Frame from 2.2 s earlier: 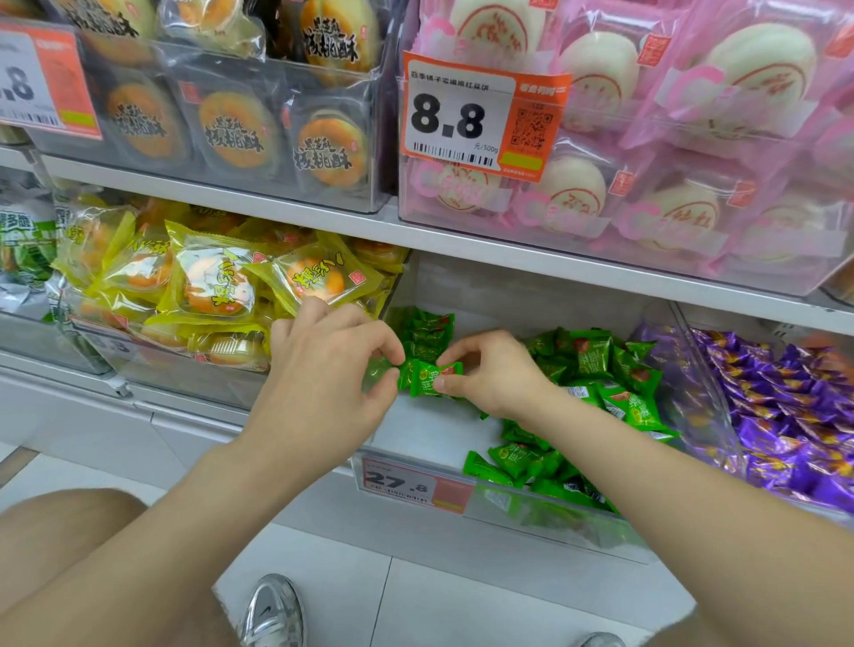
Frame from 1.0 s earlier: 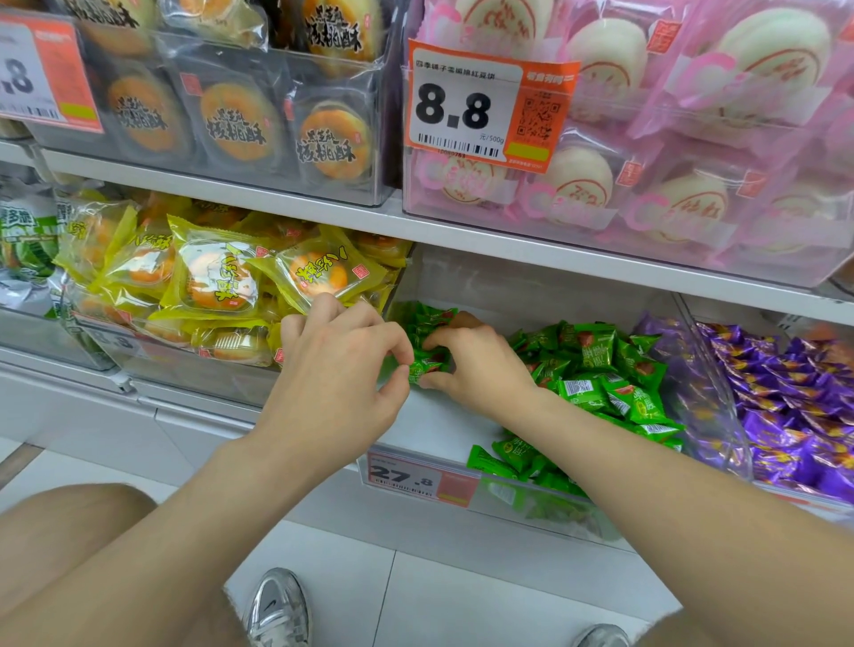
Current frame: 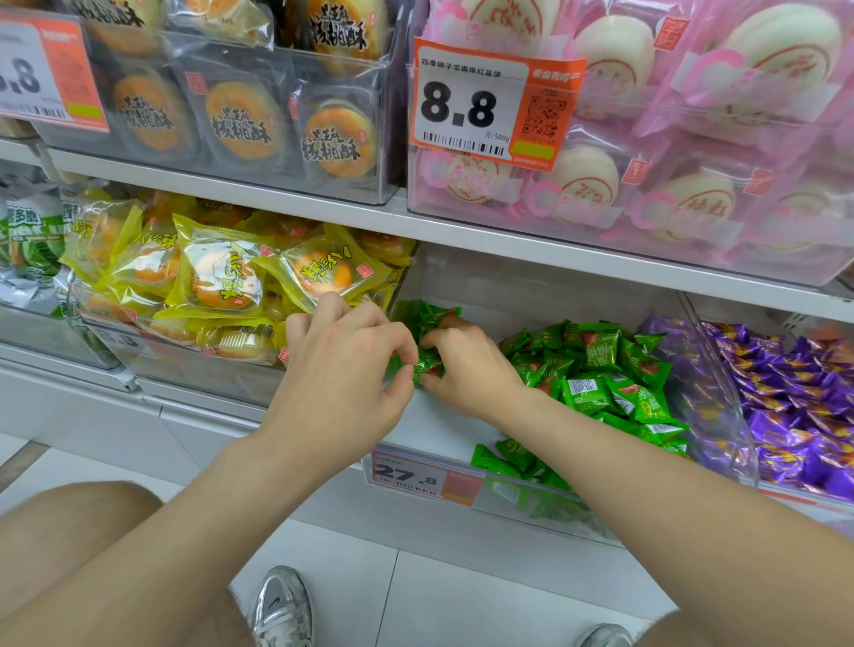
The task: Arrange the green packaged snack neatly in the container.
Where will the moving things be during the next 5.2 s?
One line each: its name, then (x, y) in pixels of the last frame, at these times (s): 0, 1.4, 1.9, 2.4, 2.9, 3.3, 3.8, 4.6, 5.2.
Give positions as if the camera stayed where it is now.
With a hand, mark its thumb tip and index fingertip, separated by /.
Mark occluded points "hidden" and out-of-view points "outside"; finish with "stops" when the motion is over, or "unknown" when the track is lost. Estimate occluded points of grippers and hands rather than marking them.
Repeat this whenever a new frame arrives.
small green snack packet: hidden hidden (533, 455) (555, 380) (493, 339) (472, 376) (424, 379) (425, 380) hidden
small green snack packet: hidden hidden hidden (513, 385) (459, 316) (420, 305) (420, 321) (412, 327) (437, 376)
left hand: (408, 365)/(413, 366) (479, 399)/(480, 398) (499, 477)/(493, 444) (512, 396)/(528, 370) (508, 343)/(499, 337) (405, 317)/(441, 283) (403, 337)/(417, 301) (422, 337)/(413, 303) (430, 351)/(427, 356)
right hand: (428, 372)/(427, 356) (540, 371)/(512, 378) (553, 455)/(537, 437) (579, 357)/(564, 353) (520, 346)/(507, 358) (476, 381)/(483, 374) (441, 386)/(438, 370) (436, 370)/(451, 318) (437, 381)/(435, 370)

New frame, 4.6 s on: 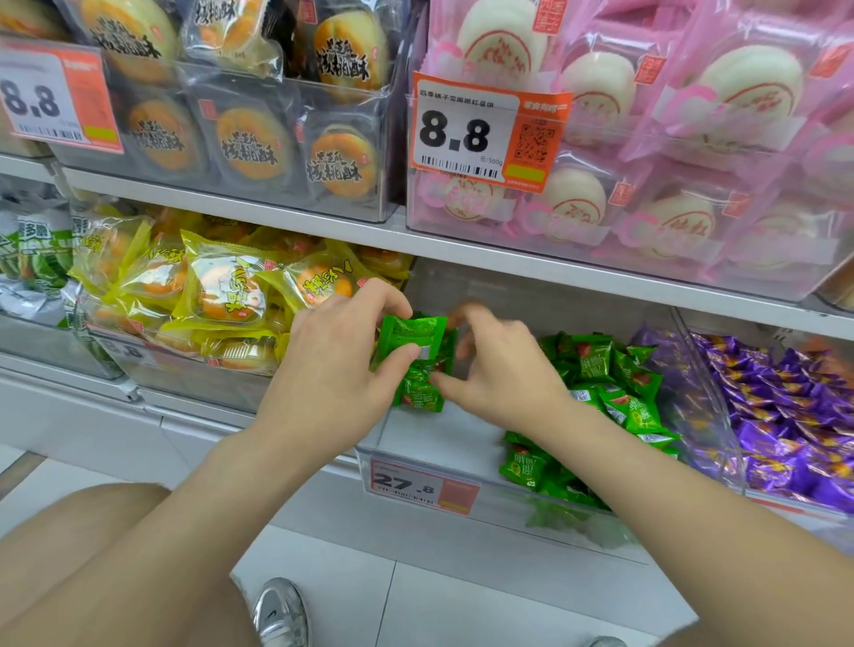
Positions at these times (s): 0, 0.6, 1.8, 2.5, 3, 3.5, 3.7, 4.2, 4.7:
small green snack packet: (411, 339) (435, 386) (416, 411) (417, 404) (417, 404) hidden hidden hidden hidden
small green snack packet: hidden hidden hidden (573, 373) (602, 365) (579, 367) (527, 374) (433, 420) (412, 420)
small green snack packet: hidden hidden hidden hidden hidden (521, 368) (480, 354) (415, 332) (406, 357)
left hand: (420, 349)/(411, 316) (428, 362)/(425, 367) (399, 365)/(401, 374) (515, 421)/(519, 410) (554, 426)/(554, 419) (552, 356)/(546, 362) (512, 349)/(504, 358) (410, 333)/(449, 313) (410, 353)/(432, 329)
right hand: (434, 381)/(448, 330) (434, 391)/(433, 381) (422, 411)/(432, 388) (568, 375)/(553, 345) (576, 372)/(578, 357) (548, 383)/(566, 357) (525, 390)/(515, 361) (450, 415)/(441, 404) (427, 421)/(422, 403)

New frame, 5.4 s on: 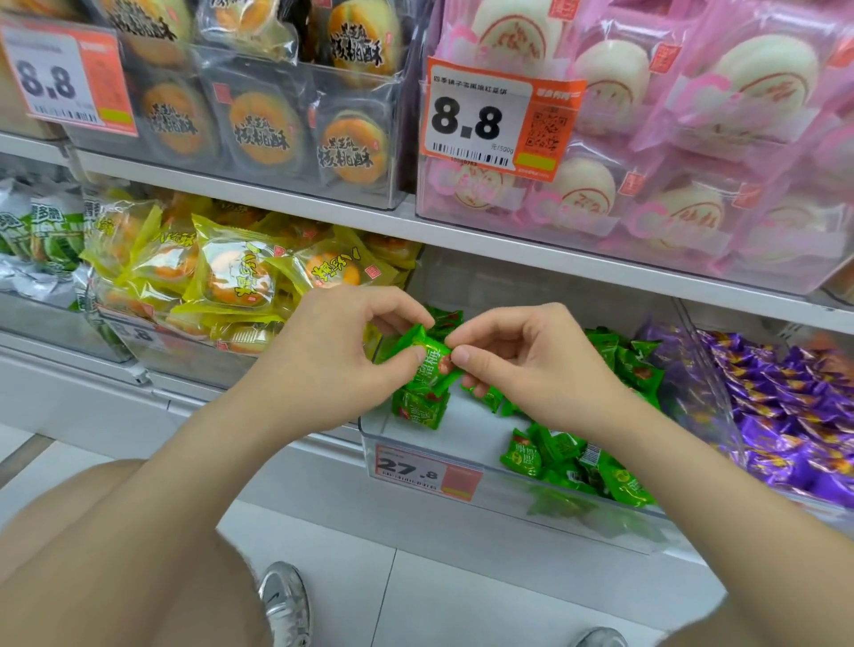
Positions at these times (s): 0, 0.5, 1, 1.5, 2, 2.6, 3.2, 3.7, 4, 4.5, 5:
small green snack packet: (426, 358) (410, 422) (404, 422) (418, 425) (418, 425) (418, 425) (418, 425) (418, 425) (418, 425) (418, 425) hidden
small green snack packet: hidden hidden hidden (486, 394) (486, 388) (511, 379) (515, 351) (460, 290) (444, 304) (437, 313) (419, 340)
small green snack packet: hidden hidden hidden hidden hidden hidden (573, 368) (508, 334) (494, 334) (463, 379) (409, 426)
left hand: (421, 349)/(434, 327) (406, 351)/(418, 347) (405, 350)/(418, 348) (406, 350)/(419, 351) (460, 370)/(474, 373) (486, 375)/(503, 353) (532, 366)/(512, 363) (478, 328)/(475, 311) (446, 328)/(447, 291) (450, 338)/(446, 311) (432, 346)/(427, 325)
right hand: (462, 355)/(455, 349) (429, 416)/(430, 417) (422, 414)/(426, 409) (479, 354)/(474, 362) (487, 413)/(476, 371) (522, 384)/(509, 368) (582, 334)/(560, 322) (500, 352)/(486, 325) (490, 346)/(491, 345) (468, 379)/(469, 370) (420, 439)/(430, 429)

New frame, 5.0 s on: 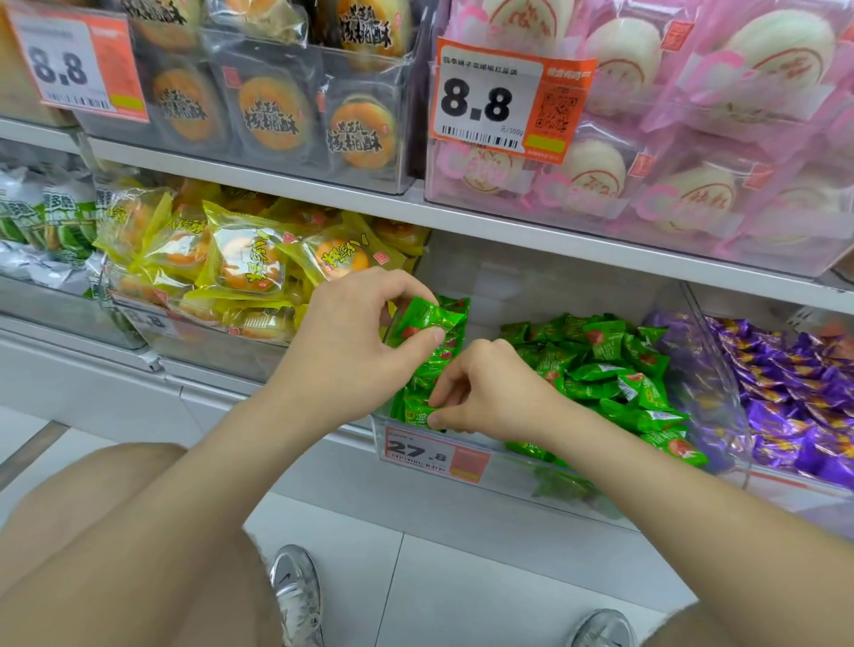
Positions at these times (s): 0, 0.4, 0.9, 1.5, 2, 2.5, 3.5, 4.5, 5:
small green snack packet: (428, 323) (426, 326) (427, 337) (408, 410) (425, 416) (425, 416) hidden hidden hidden
small green snack packet: (532, 440) (532, 440) (532, 440) (530, 443) (529, 446) (499, 421) (413, 416) (405, 414) (425, 416)
left hand: (441, 330)/(436, 308) (440, 333)/(436, 311) (440, 345)/(442, 327) (417, 327)/(426, 328) (445, 346)/(451, 347) (455, 352)/(465, 352) (411, 341)/(425, 340) (419, 340)/(433, 342) (424, 342)/(431, 344)
right hand: (429, 422)/(439, 412) (421, 425)/(438, 413) (453, 350)/(448, 332) (431, 431)/(434, 426) (516, 436)/(533, 415) (487, 416)/(500, 412) (427, 424)/(424, 412) (418, 431)/(426, 423) (453, 373)/(475, 383)

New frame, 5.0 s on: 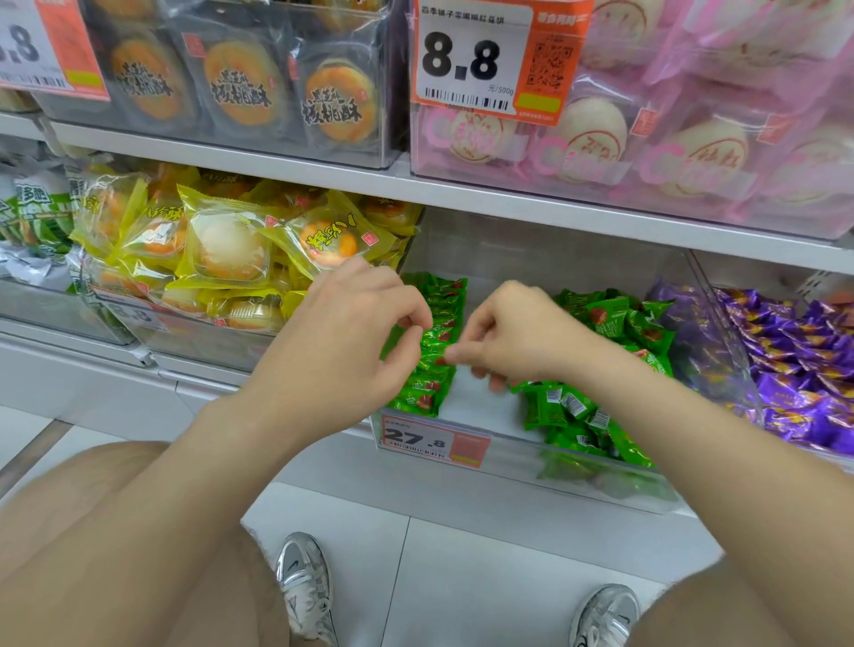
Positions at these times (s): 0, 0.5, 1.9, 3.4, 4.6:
small green snack packet: hidden (507, 369) (517, 315) (486, 294) (488, 289)
left hand: (417, 326)/(425, 327) (486, 367)/(475, 366) (514, 299)/(497, 291) (491, 356)/(468, 347) (507, 342)/(499, 323)
right hand: (450, 356)/(473, 366) (506, 393)/(493, 355) (524, 316)/(518, 306) (509, 317)/(515, 299) (504, 313)/(498, 297)

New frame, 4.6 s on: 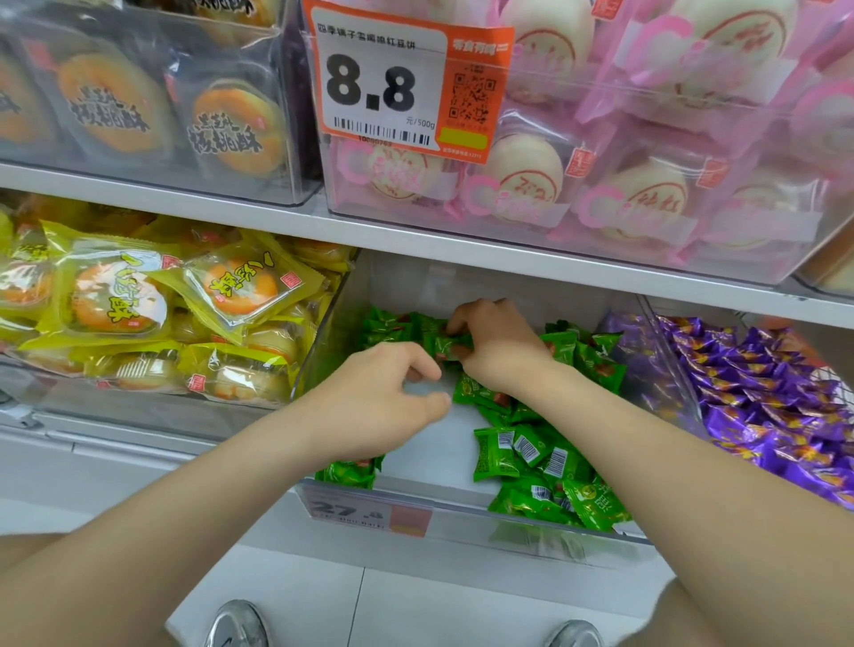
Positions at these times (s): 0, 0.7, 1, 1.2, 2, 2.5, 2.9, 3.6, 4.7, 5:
small green snack packet: (448, 345) (430, 341) (432, 345) (432, 345) (432, 345) (432, 345) (432, 345) (432, 345) (432, 345) hidden
small green snack packet: hidden hidden hidden hidden (470, 339) (432, 350) (433, 345) (431, 351) stops
small green snack packet: hidden hidden hidden hidden hidden hidden hidden (469, 349) (433, 373) (432, 366)
left hand: (450, 390)/(443, 366) (448, 424)/(446, 391) (440, 417)/(426, 390) (436, 402)/(420, 387) (432, 396)/(415, 370) (431, 419)/(411, 392) (429, 416)/(412, 388) (433, 417)/(426, 383) (417, 414)/(405, 385) (417, 416)/(405, 388)
right hand: (453, 349)/(446, 331) (430, 356)/(455, 320) (467, 353)/(472, 326) (486, 327)/(485, 313) (456, 349)/(460, 331) (430, 353)/(435, 337) (428, 350)/(430, 323) (471, 348)/(464, 330) (449, 373)/(461, 356) (436, 372)/(451, 346)

